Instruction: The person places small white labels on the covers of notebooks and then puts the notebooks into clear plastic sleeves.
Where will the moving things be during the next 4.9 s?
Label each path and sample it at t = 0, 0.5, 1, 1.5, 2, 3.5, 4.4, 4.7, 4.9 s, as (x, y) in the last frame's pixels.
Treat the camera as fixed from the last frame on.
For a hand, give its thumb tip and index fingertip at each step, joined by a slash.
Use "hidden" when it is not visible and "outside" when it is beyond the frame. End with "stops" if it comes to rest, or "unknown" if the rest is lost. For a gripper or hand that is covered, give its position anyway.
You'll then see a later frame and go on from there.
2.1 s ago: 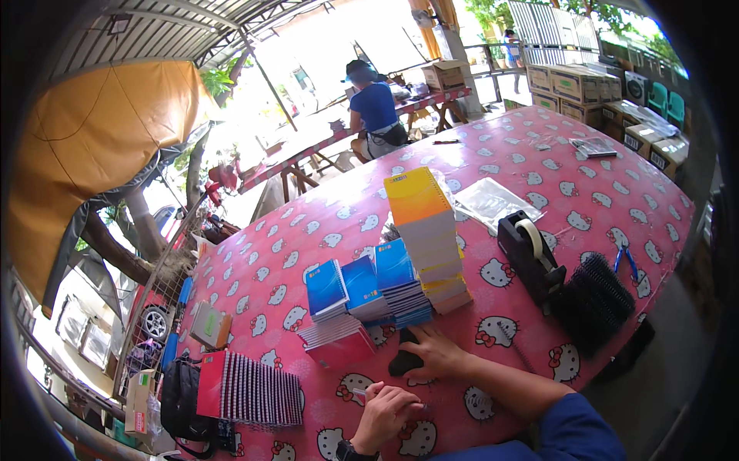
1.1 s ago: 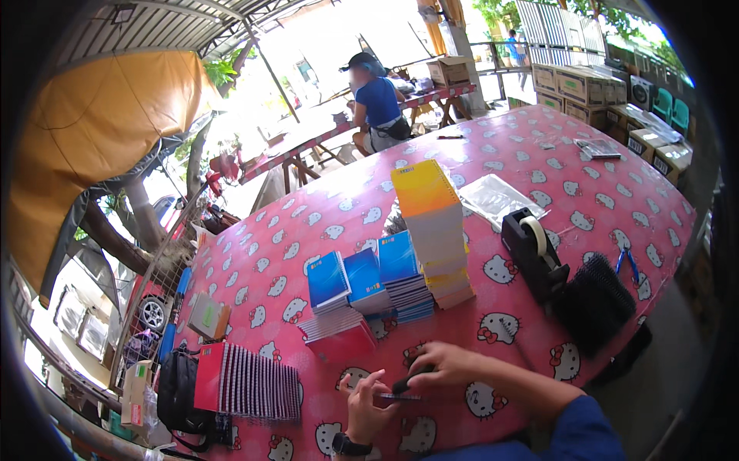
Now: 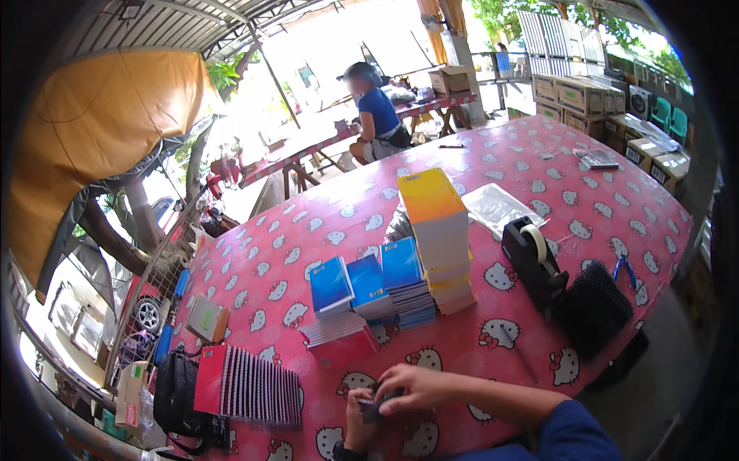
black rubber pad: (379, 405) (412, 357) (420, 351) stops
red spiral notebook: (369, 405) (393, 391) (355, 388) (357, 390) (360, 396) (352, 413) (208, 375) stops
left hand: (389, 405)/(367, 394) (383, 390)/(366, 383) (339, 385)/(333, 382) (346, 388)/(340, 383) (342, 389)/(336, 384) (307, 412)/(308, 405) (199, 392)/(183, 393) (235, 397)/(221, 392) (230, 395)/(220, 389)
right hand: (389, 408)/(381, 399) (397, 373)/(396, 339) (352, 385)/(348, 372) (358, 390)/(352, 377) (353, 393)/(349, 380) (366, 391)/(358, 367) (399, 336)/(400, 325) (399, 337)/(400, 327) (395, 341)/(395, 333)

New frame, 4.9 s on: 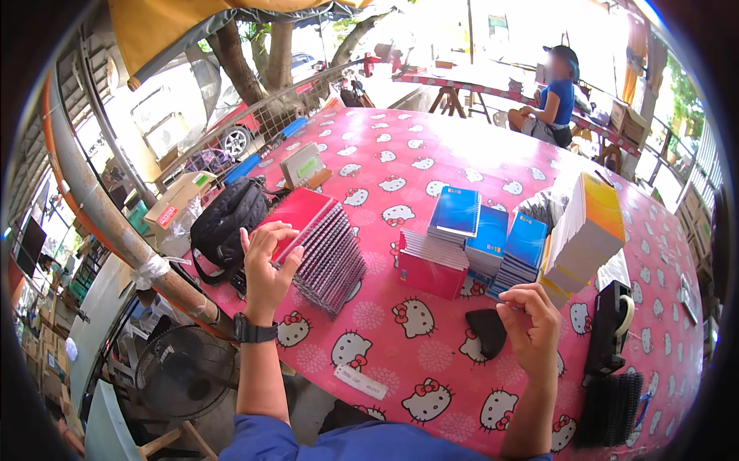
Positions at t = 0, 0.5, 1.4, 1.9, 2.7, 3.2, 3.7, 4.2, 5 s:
black rubber pad: (486, 331) (486, 331) (486, 331) (486, 331) (486, 331) (480, 322) (467, 341) (449, 360) (458, 339)
red spiral notebook: (431, 277) (444, 279) (432, 338) (432, 335) (428, 337) (421, 338) (418, 336) (411, 346) (421, 349)
black spiral coil: hidden hidden (546, 364) (472, 336) (463, 345) (464, 364) (454, 365) (447, 361) (435, 354)
left hand: (300, 250)/(294, 239) (433, 278)/(439, 265) (436, 334)/(440, 330) (431, 334)/(450, 329) (432, 342)/(444, 331) (448, 355)/(449, 346) (441, 360)/(443, 348) (420, 355)/(419, 346) (423, 352)/(427, 311)
right hand: (502, 306)/(507, 299) (521, 302)/(526, 296) (544, 370)/(551, 355) (466, 342)/(463, 328) (457, 350)/(456, 335) (469, 342)/(478, 317) (458, 364)/(467, 325) (460, 361)/(449, 348) (454, 347)/(451, 338)

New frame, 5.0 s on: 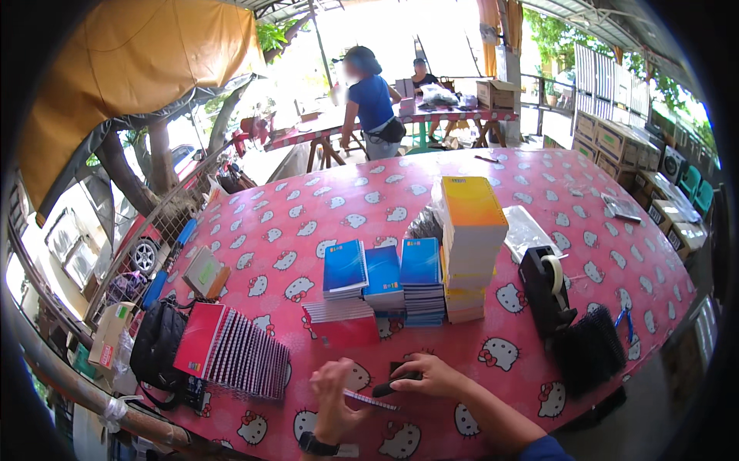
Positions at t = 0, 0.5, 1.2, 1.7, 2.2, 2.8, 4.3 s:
black rubber pad: (396, 379) (387, 380) (388, 366) (377, 359) (387, 367) (384, 385) (417, 350)
red spiral notebook: (369, 401) (369, 397) (379, 394) (362, 366) (363, 373) (366, 392) (199, 335)
black spiral coil: (379, 403) (377, 399) (382, 390) (373, 353) (383, 364) (371, 381) (213, 339)
left hand: (372, 403)/(354, 369) (370, 400)/(346, 382) (379, 396)/(355, 379) (359, 366)/(349, 358) (363, 373)/(352, 365) (364, 386)/(354, 379) (190, 313)/(173, 295)
right hand: (395, 389)/(391, 381) (391, 388)/(388, 380) (393, 376)/(397, 352) (361, 364)/(357, 346) (364, 380)/(367, 358) (360, 394)/(370, 375) (405, 386)/(397, 363)

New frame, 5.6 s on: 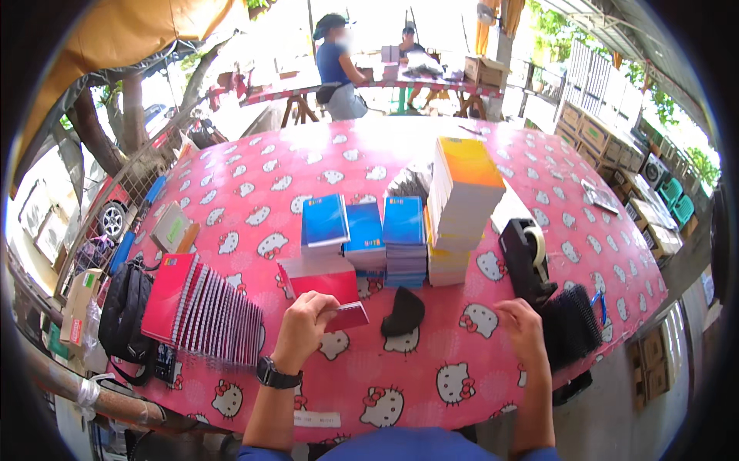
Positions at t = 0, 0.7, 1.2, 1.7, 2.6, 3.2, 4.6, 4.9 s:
black rubber pad: (403, 313) (403, 313) (403, 313) (395, 316) (393, 355) (382, 345) (352, 352) (352, 365)
red spiral notebook: (341, 317) (357, 347) (357, 348) (340, 357) (348, 364) (342, 358) (335, 341) (332, 344)
black spiral coil: hidden (390, 340) (386, 347) (386, 367) (370, 370) (364, 366) hidden hidden
left hand: (332, 311)/(333, 305) (358, 348)/(358, 340) (368, 356)/(366, 339) (378, 368)/(373, 361) (362, 369)/(354, 363) (351, 359)/(324, 327) (340, 338)/(338, 334) (335, 342)/(333, 336)
right hand: (501, 313)/(497, 307) (385, 345)/(380, 337) (384, 348)/(372, 319) (403, 343)/(396, 306) (396, 363)/(385, 353) (384, 359)/(377, 345) (368, 380)/(350, 347) (372, 395)/(353, 361)

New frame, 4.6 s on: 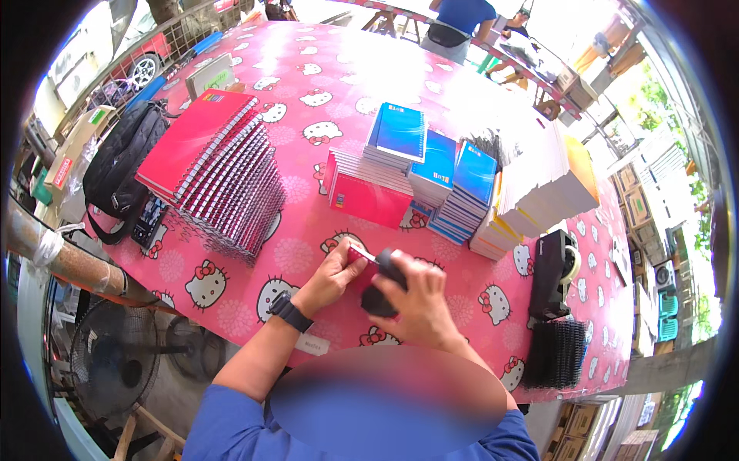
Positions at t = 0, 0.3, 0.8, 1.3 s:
black rubber pad: (385, 285) (380, 299) (403, 274) (389, 264)
red spiral notebook: (365, 263) (363, 265) (377, 291) (374, 288)
left hand: (365, 261)/(364, 255) (361, 264)/(360, 256) (355, 287)/(358, 269) (359, 282)/(359, 265)
right hand: (378, 319)/(379, 277) (376, 337)/(377, 294) (400, 288)/(403, 270) (393, 270)/(388, 262)

